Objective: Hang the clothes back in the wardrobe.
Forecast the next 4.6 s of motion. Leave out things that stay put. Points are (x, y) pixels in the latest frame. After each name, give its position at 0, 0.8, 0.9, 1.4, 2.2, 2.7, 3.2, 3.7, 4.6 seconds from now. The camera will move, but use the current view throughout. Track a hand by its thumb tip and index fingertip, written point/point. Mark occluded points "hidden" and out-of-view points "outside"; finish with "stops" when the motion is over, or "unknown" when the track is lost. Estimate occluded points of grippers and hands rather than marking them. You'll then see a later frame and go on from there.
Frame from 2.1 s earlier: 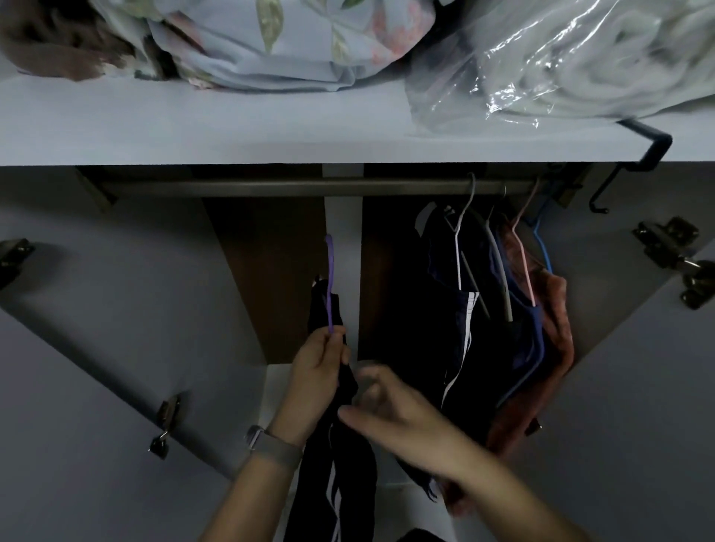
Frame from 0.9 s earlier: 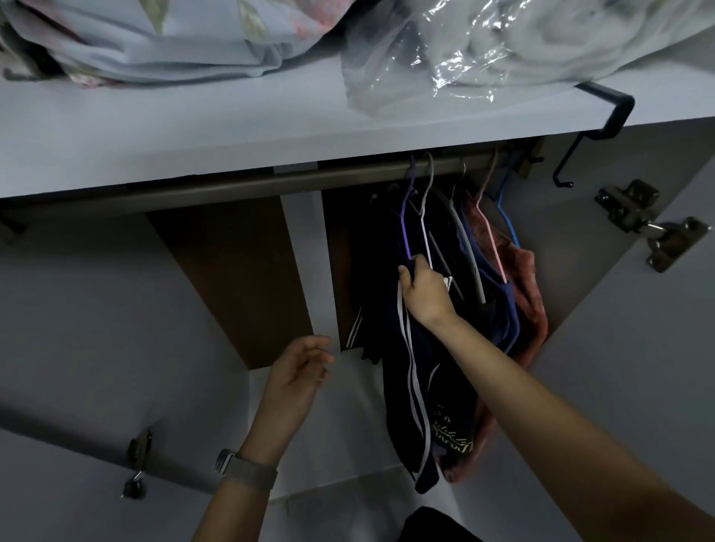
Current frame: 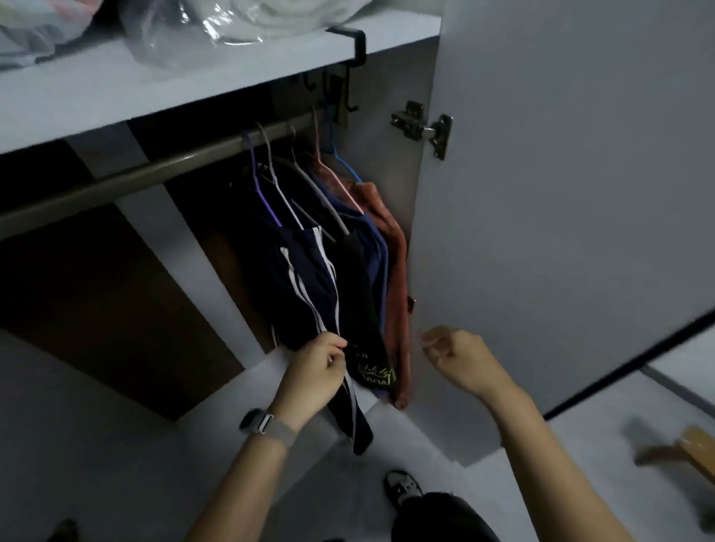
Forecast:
left hand: (339, 350)/(349, 341) outside outside unknown
right hand: (431, 350)/(424, 345) outside unknown

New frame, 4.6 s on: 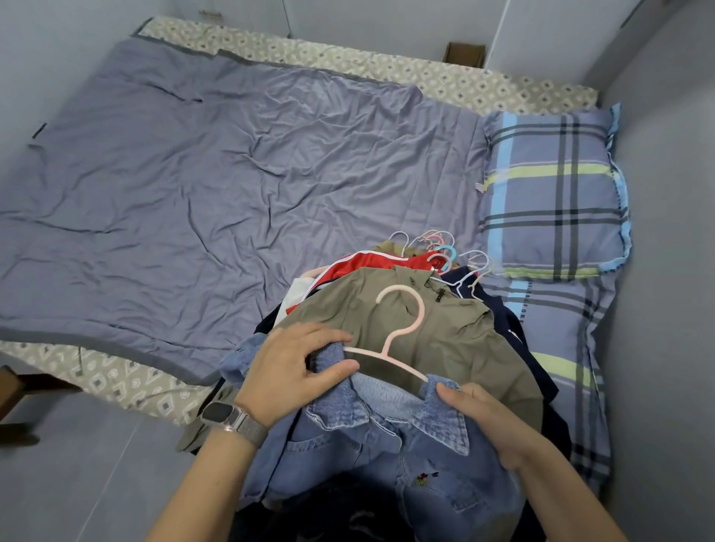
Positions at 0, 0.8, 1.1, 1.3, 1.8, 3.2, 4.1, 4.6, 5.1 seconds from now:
blue denim jacket on pink hanger: (385, 453) (398, 444) (395, 447) (393, 450) (341, 471) outside hidden hidden hidden
olive jacket on white hanger: (430, 335) (383, 328) (373, 327) (361, 323) (332, 350) hidden hidden hidden hidden
left hand: (357, 359)/(355, 336) (368, 371)/(370, 356) (365, 380)/(367, 369) (353, 379)/(356, 371) (322, 378)/(325, 366) outside unknown
right hand: (430, 388)/(431, 422) (474, 312)/(485, 307) (447, 323)/(464, 324) (430, 326)/(439, 344) (383, 404)/(381, 404) outside unknown

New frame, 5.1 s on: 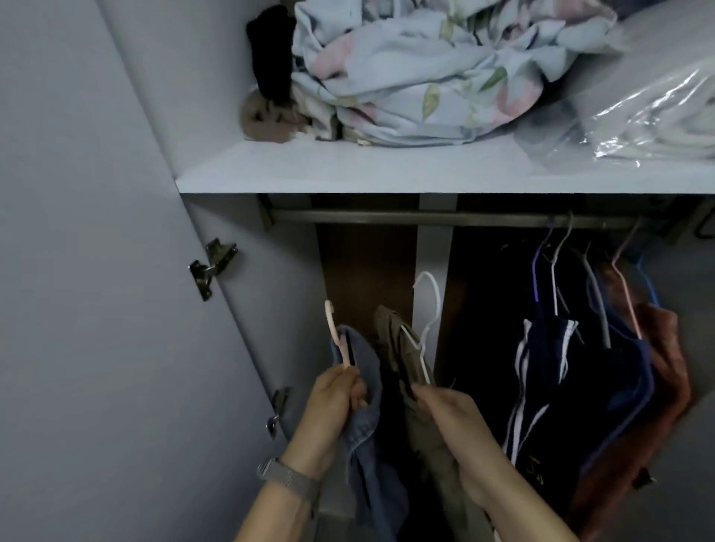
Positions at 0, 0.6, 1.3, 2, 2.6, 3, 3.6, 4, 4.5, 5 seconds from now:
blue denim jacket on pink hanger: (369, 447) (291, 335) (298, 336) (290, 315) (290, 315) (290, 315) (290, 315) hidden hidden hidden
olive jacket on white hanger: (436, 453) (363, 368) (369, 350) (349, 335) (327, 355) (326, 356) (339, 332) hidden hidden hidden
left hand: (354, 371)/(354, 386) (300, 247)/(306, 246) (298, 246)/(299, 255) (297, 312)/(305, 301) (290, 324)/(296, 327) (298, 329)/(306, 332) (424, 388)/(430, 388) outside unknown
right hand: (409, 383)/(395, 396) (368, 321)/(361, 335) (364, 306)/(360, 320) (343, 262)/(334, 271) (320, 269)/(317, 276) (314, 272)/(312, 280) (485, 439)/(485, 426) outside unknown

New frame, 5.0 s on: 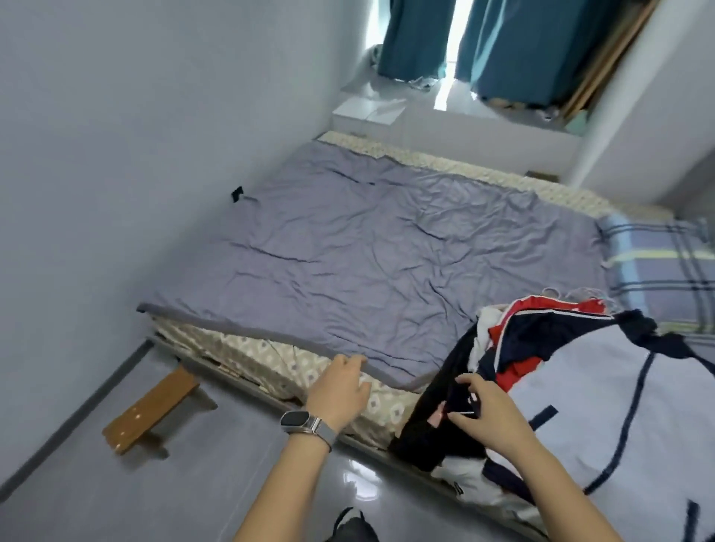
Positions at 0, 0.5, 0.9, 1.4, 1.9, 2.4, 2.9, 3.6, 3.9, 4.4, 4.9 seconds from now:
navy and white track jacket on hanger: (620, 419) (620, 419) (620, 419) (618, 423) (615, 419) (664, 403) (679, 404) (655, 397) (647, 401) (634, 399) (649, 411)
red shirt on pink hanger: (547, 305) (547, 305) (547, 305) (547, 305) (547, 305) (547, 305) (547, 305) (547, 305) (544, 344) (543, 340) (607, 354)
left hand: (368, 376)/(366, 353) (509, 354)/(511, 338) (621, 349)/(610, 339) (612, 338)/(601, 327) (607, 331)/(599, 322) (675, 313)/(663, 294) (698, 308)/(695, 319) (671, 307)/(652, 320) (645, 308)/(642, 319) (623, 309)/(624, 318) (651, 300)/(643, 311)
right hand: (448, 417)/(450, 383) (584, 411)/(596, 389) (694, 411)/(699, 395) (703, 378)/outside (687, 349)/(694, 365) outside outside (697, 309)/(688, 317) (652, 336)/(653, 330) (645, 324)/(638, 329) (692, 358)/(686, 355)

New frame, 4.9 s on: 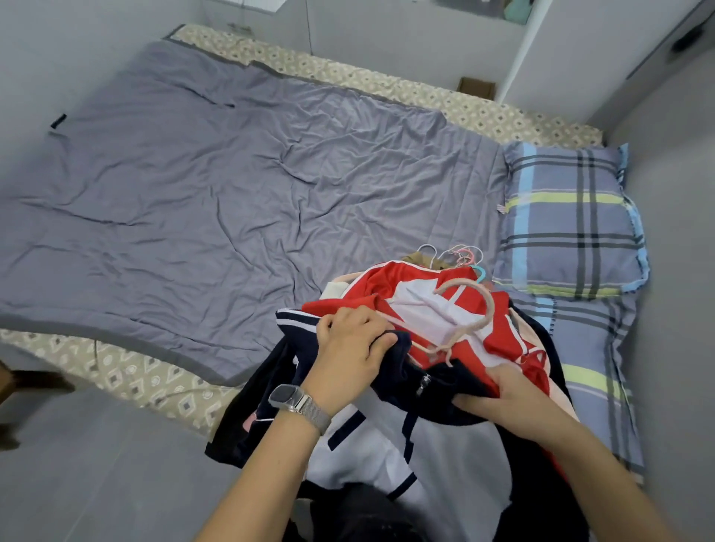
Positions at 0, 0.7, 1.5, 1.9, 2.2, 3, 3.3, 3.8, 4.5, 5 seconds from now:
navy and white track jacket on hanger: (413, 453) outside outside outside hidden hidden hidden hidden hidden hidden
red shirt on pink hanger: (430, 346) outside outside outside hidden hidden hidden hidden hidden hidden
left hand: (397, 329)/(400, 337) outside unknown
right hand: (452, 401)/(451, 394) outside unknown

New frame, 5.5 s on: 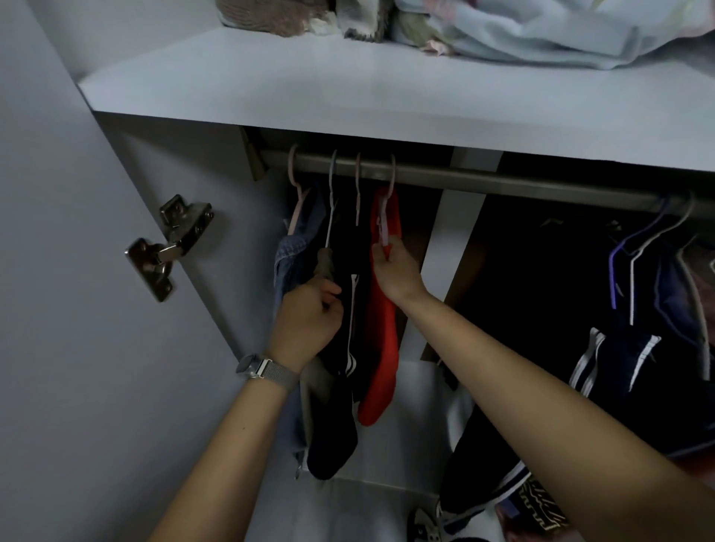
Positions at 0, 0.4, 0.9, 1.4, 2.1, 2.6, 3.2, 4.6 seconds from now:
left hand: (332, 300)/(340, 289) (384, 276)/(391, 268) (533, 471)/(542, 446) unknown
right hand: (376, 243)/(374, 239) (408, 263)/(414, 254) outside/(581, 539) unknown

